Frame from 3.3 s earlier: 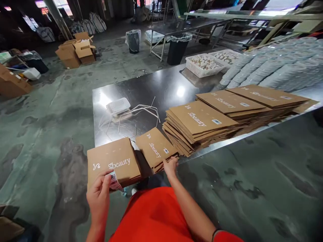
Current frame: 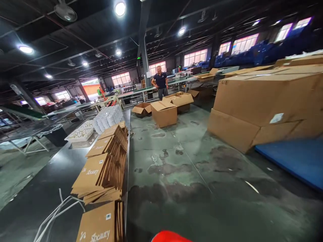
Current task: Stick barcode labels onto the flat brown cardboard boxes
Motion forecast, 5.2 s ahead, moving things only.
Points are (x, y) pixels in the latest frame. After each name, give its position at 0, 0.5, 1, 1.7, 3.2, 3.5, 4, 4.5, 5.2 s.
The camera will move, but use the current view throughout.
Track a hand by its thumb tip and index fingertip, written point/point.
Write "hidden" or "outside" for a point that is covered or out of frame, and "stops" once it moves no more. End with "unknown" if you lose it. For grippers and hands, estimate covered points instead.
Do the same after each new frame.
flat brown cardboard box: hidden outside outside (84, 240) (84, 240) (84, 240) (84, 240) hidden hidden
flat brown cardboard box: hidden outside outside outside outside outside outside (88, 236) outside
small white barcode label: hidden (74, 224) (84, 224) (96, 224) (96, 224) (96, 224) (96, 224) hidden hidden
small white barcode label: hidden hidden hidden outside outside outside outside (101, 219) (76, 236)

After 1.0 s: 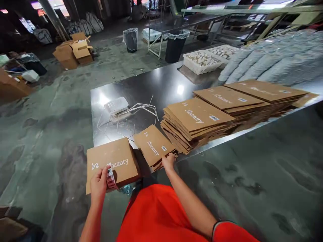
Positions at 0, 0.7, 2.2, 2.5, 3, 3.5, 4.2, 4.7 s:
strip of barcode labels: (111, 178) (115, 176) (116, 177) (116, 175) (102, 179) (112, 178) (115, 176) hidden
flat brown cardboard box: (143, 137) (151, 143) (151, 143) (151, 143) (151, 143) hidden hidden hidden
flat brown cardboard box: (112, 163) (112, 163) (112, 163) (112, 163) (112, 160) (152, 144) (146, 143) (146, 143)
small white barcode label: hidden (111, 169) (122, 150) (123, 149) (122, 148) (164, 147) (156, 146) (156, 146)
small white barcode label: hidden hidden hidden hidden hidden hidden (110, 167) (122, 152)
left hand: (107, 167)/(110, 168) (115, 171)/(114, 170) (113, 167)/(117, 169) (114, 166)/(117, 169) (95, 170)/(97, 173) (109, 170)/(112, 174) (114, 170)/(114, 173) unknown

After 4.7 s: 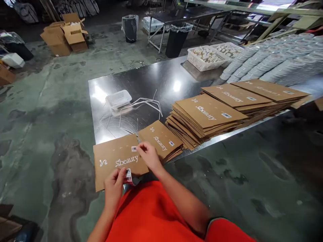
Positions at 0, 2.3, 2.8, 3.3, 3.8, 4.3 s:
strip of barcode labels: hidden (121, 178) (130, 176) (130, 177) (127, 175) (126, 175)
flat brown cardboard box: (120, 160) (160, 140) stops
small white barcode label: (134, 149) (171, 144) stops
small white barcode label: hidden hidden (129, 168) (133, 150) (131, 146) (132, 146)
right hand: (136, 149)/(136, 152) (169, 147)/(174, 147) (127, 168)/(127, 162) (134, 150)/(135, 152) (134, 144)/(134, 147) (131, 145)/(135, 146)

